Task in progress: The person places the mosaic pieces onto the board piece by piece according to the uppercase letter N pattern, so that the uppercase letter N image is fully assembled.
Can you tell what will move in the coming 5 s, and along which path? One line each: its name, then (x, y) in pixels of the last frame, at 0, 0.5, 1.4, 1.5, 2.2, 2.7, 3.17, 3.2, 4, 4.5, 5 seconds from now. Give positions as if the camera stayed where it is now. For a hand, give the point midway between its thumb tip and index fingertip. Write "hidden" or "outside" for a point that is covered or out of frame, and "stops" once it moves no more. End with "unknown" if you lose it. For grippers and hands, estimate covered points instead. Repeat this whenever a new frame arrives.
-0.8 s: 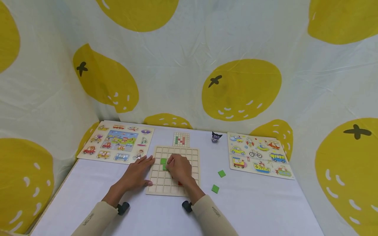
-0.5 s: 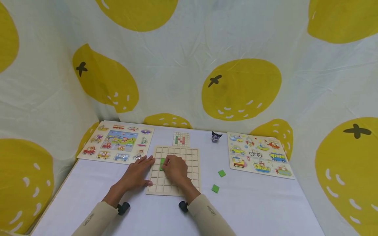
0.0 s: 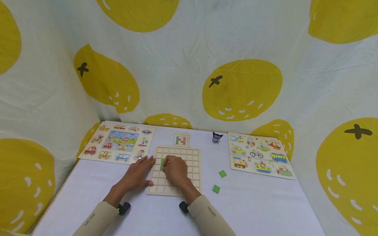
green square tile: (216, 189) (216, 189) (216, 189) (216, 188) (208, 187) (188, 182) (171, 176) (170, 176) (162, 174) stops
right hand: (166, 169) (171, 172) (219, 188) (220, 190) (211, 187) (192, 182) (175, 176) (174, 176) (166, 174) (179, 174) (210, 172)

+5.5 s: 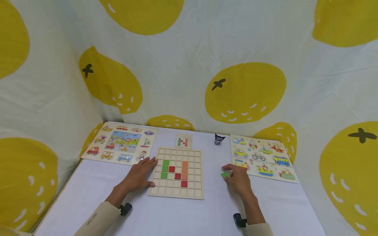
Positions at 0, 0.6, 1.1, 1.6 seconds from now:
green square tile: (224, 175) (222, 178) (195, 178) (172, 182)
right hand: (227, 174) (222, 180) (199, 177) (177, 181)

